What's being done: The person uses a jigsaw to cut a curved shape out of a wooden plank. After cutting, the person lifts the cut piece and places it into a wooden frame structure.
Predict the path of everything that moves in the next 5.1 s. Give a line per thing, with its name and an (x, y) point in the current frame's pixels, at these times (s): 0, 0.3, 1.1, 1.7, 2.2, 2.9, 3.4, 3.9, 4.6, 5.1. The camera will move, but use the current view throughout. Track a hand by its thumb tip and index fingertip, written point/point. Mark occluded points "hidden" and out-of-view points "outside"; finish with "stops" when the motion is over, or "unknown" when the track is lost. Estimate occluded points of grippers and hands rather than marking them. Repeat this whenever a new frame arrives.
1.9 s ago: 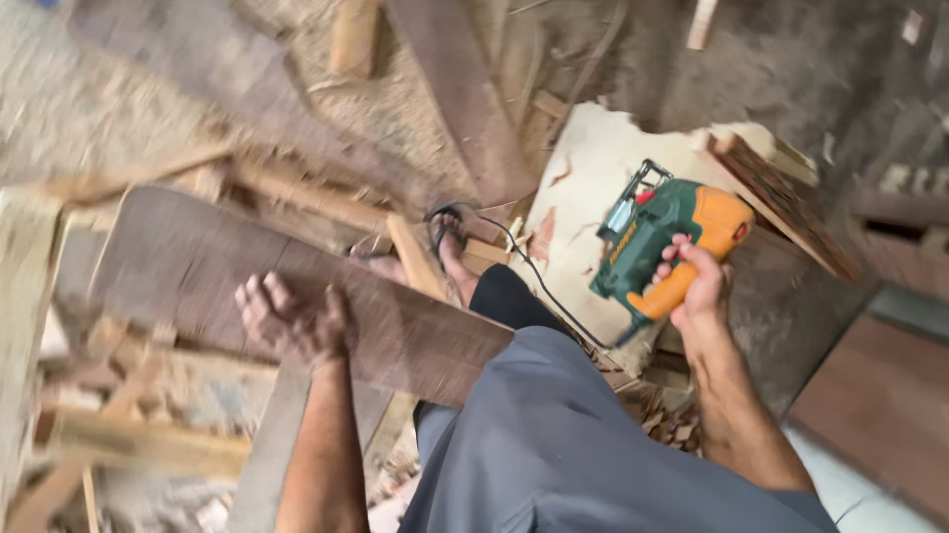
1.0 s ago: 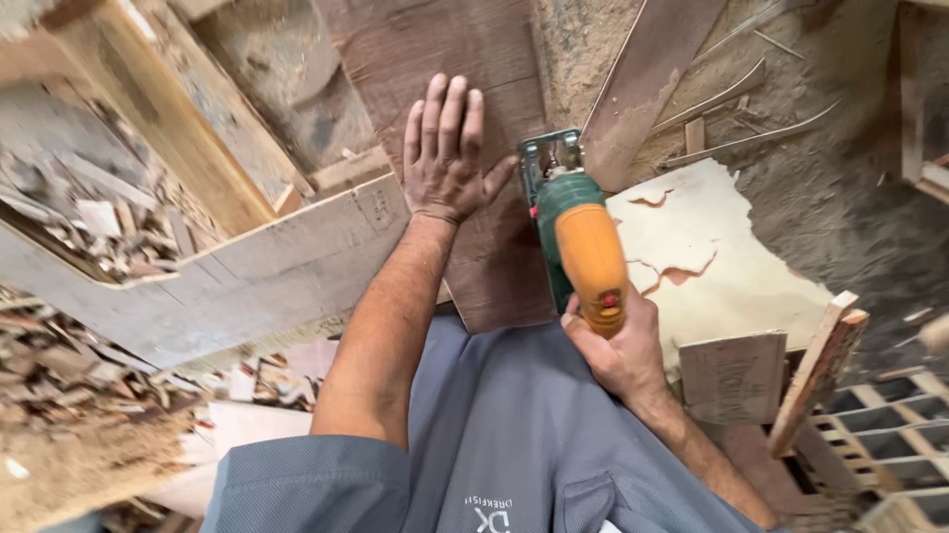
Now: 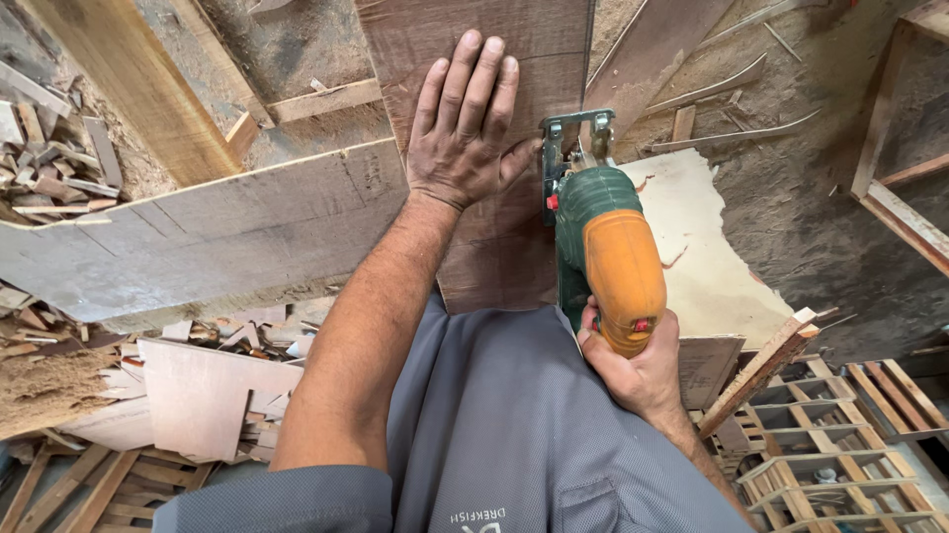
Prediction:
green and orange jigsaw: (605, 244) (601, 258) (606, 244) (607, 231) (607, 221) (608, 216) (609, 210) (608, 202) (610, 193) (612, 181)
long plywood plank with rounded corners: (482, 81) (478, 83) (481, 80) (479, 64) (476, 53) (473, 31) (469, 24) (468, 18) (464, 5) outside
left hand: (542, 137)/(514, 60) (539, 135)/(509, 66) (532, 133)/(506, 66) (520, 121)/(503, 59) (520, 114)/(506, 54) (523, 115)/(508, 49) stops
right hand: (588, 336)/(590, 312) (585, 342)/(589, 317) (592, 334)/(595, 307) (588, 324)/(593, 295) (588, 316)/(593, 285) (585, 312)/(589, 285) (588, 307)/(588, 283) (586, 301)/(587, 276) (586, 292)/(589, 265) (587, 286)/(591, 254)

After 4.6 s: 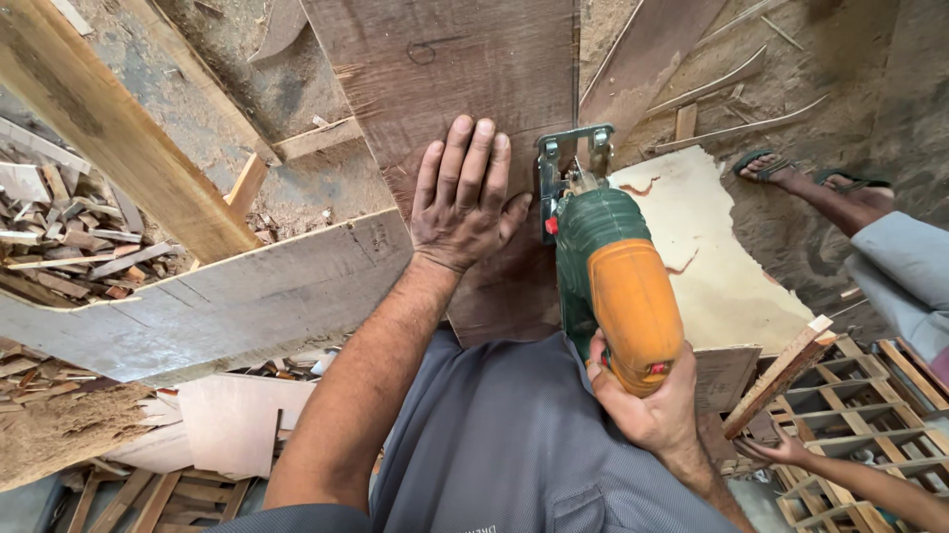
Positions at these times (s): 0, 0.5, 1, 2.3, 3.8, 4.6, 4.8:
green and orange jigsaw: (614, 269) (615, 260) (614, 249) (620, 215) (616, 181) (613, 173) (616, 166)
long plywood plank with rounded corners: (460, 101) (456, 92) (454, 82) (448, 58) (447, 32) (445, 24) (443, 21)
left hand: (527, 187)/(503, 137) (528, 186)/(504, 134) (525, 181)/(500, 129) (519, 168)/(496, 115) (514, 159)/(491, 100) (510, 151)/(487, 93) (510, 150)/(485, 91)
right hand: (598, 367)/(599, 340) (598, 363)/(599, 331) (597, 353)/(599, 323) (599, 329)/(604, 288) (594, 303)/(606, 249) (592, 301)/(599, 247) (591, 294)/(604, 238)

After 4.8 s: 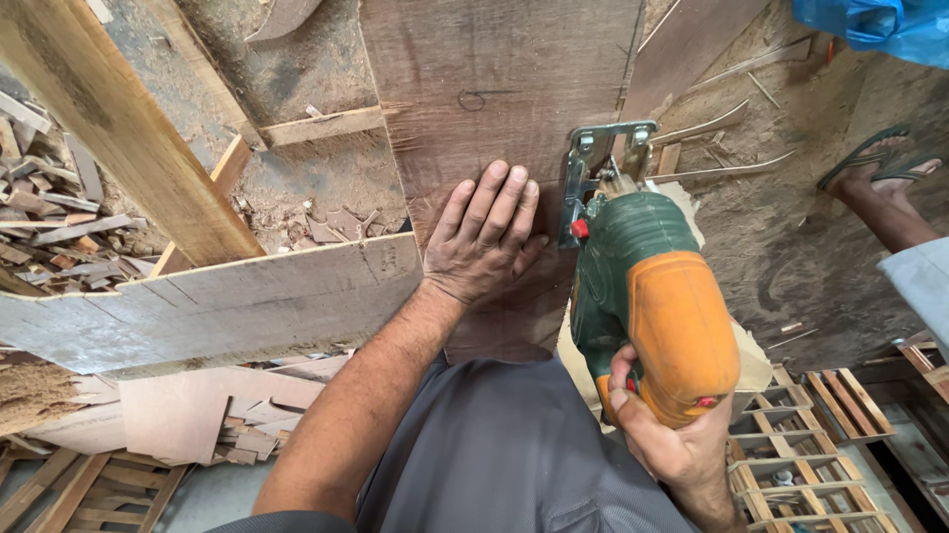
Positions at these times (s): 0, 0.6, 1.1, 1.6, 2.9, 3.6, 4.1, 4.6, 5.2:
green and orange jigsaw: (652, 281) (658, 266) (654, 274) (658, 254) (744, 363) (677, 465) (626, 463) (503, 508) outside
long plywood plank with rounded corners: (501, 111) (499, 102) (496, 103) (493, 96) (496, 186) (538, 409) (483, 452) (304, 449) (258, 498)
left hand: (544, 232)/(535, 185) (543, 231)/(533, 180) (541, 230)/(532, 181) (537, 227)/(528, 177) (543, 256)/(535, 212) (581, 420)/(614, 402) (464, 463)/(473, 447) (310, 456)/(309, 446) outside
right hand: (619, 395)/(636, 345) (622, 383)/(640, 331) (616, 390)/(637, 336) (623, 380)/(643, 320) (747, 451)/(772, 370) (674, 483)/(674, 464) (621, 475)/(626, 459) (506, 520)/(510, 505) outside

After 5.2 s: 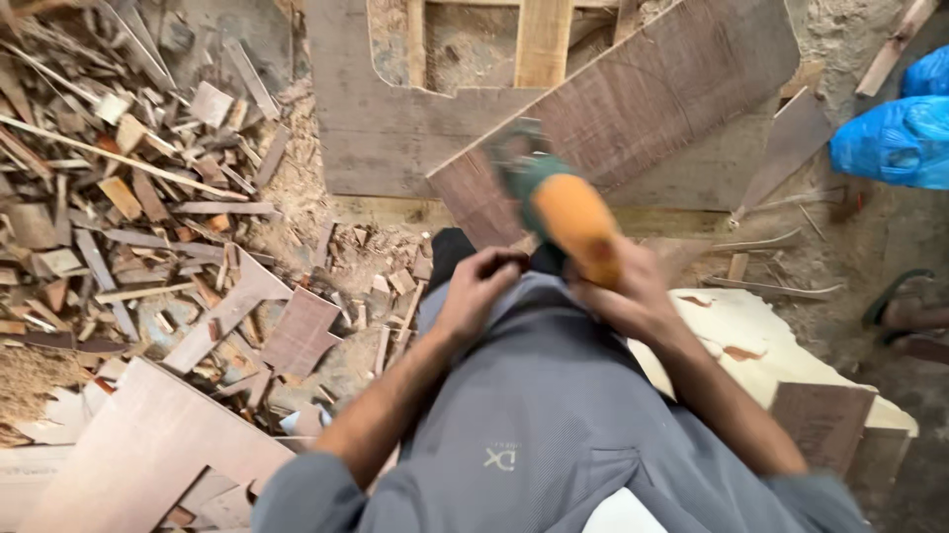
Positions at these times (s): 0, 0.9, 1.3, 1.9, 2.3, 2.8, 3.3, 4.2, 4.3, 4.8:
green and orange jigsaw: (556, 204) (376, 143) (377, 147) (375, 150) (374, 135) (420, 148) (423, 151) stops
long plywood plank with rounded corners: (623, 118) (623, 118) (635, 114) (683, 141) (698, 151) (684, 152) (722, 160) (891, 114) stops
plywood template printed KANCHANJANGA: (820, 426) (820, 426) (820, 426) (820, 426) (820, 426) (820, 426) (820, 426) (819, 444) (826, 414) (692, 165)
left hand: (516, 271)/(524, 258) (423, 210)/(394, 160) (426, 211)/(401, 176) (428, 218)/(404, 184) (440, 207)/(416, 171) (473, 208)/(459, 162) (607, 190)/(625, 142) (613, 247)/(605, 213) (629, 221)/(612, 187) (619, 183)/(611, 178)
right hand: (582, 289)/(579, 262) (411, 167)/(428, 177) (497, 175)/(503, 115) (559, 157)/(591, 108) (587, 162)/(630, 112) (633, 303)/(652, 301) (756, 398)/(745, 382) (819, 473)/(806, 454) (800, 425)/(806, 426) (638, 251)/(631, 239)

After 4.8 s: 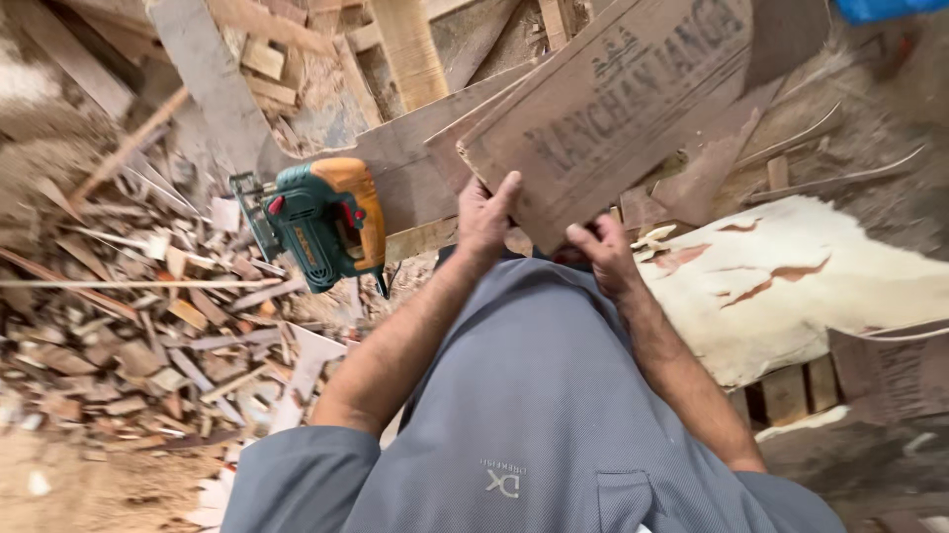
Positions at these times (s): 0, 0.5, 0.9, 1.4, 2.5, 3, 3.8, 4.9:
plywood template printed KANCHANJANGA: (608, 116) (576, 101) (598, 91) (599, 90) (572, 123) (581, 110) (585, 102) (569, 131)
left hand: (514, 173)/(515, 168) (489, 180)/(458, 162) (497, 167)/(467, 154) (501, 165)/(473, 158) (483, 184)/(461, 175) (490, 171)/(463, 161) (485, 170)/(465, 169) (475, 174)/(457, 175)
right hand: (575, 229)/(568, 218) (680, 46)/outside (684, 61)/(730, 15) (692, 56)/(730, 12) (672, 74)/(713, 36) (674, 78)/(713, 38) (688, 75)/(722, 36) (671, 77)/(710, 27)

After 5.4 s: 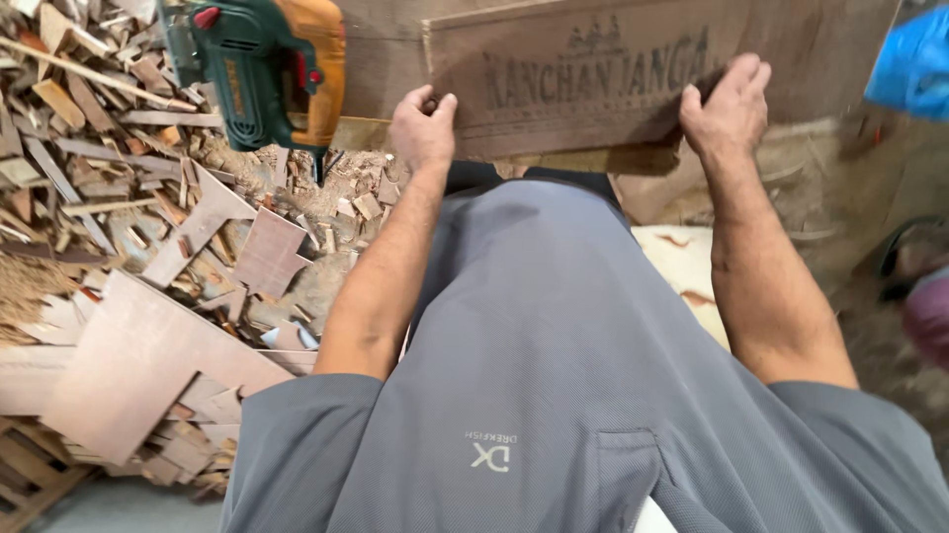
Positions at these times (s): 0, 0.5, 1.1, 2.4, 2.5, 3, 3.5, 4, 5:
long plywood plank with rounded corners: (778, 59) (778, 59) (831, 48) (700, 41) stops
plywood template printed KANCHANJANGA: (586, 77) (587, 74) (536, 77) (531, 61) stops
left hand: (455, 85)/(428, 75) (455, 87)/(431, 76) (441, 86)/(415, 73) (445, 70)/(431, 51) (492, 91)/(500, 85) outside outside (616, 283)/(609, 269) (561, 242)/(550, 221)
right hand: (688, 81)/(737, 49) (688, 83)/(738, 57) (664, 71)/(719, 33) (641, 179)/(663, 172) (605, 218)/(618, 221) (502, 311)/(497, 314) (571, 325)/(565, 325) (651, 377)/(645, 379) (700, 421)/(691, 439)

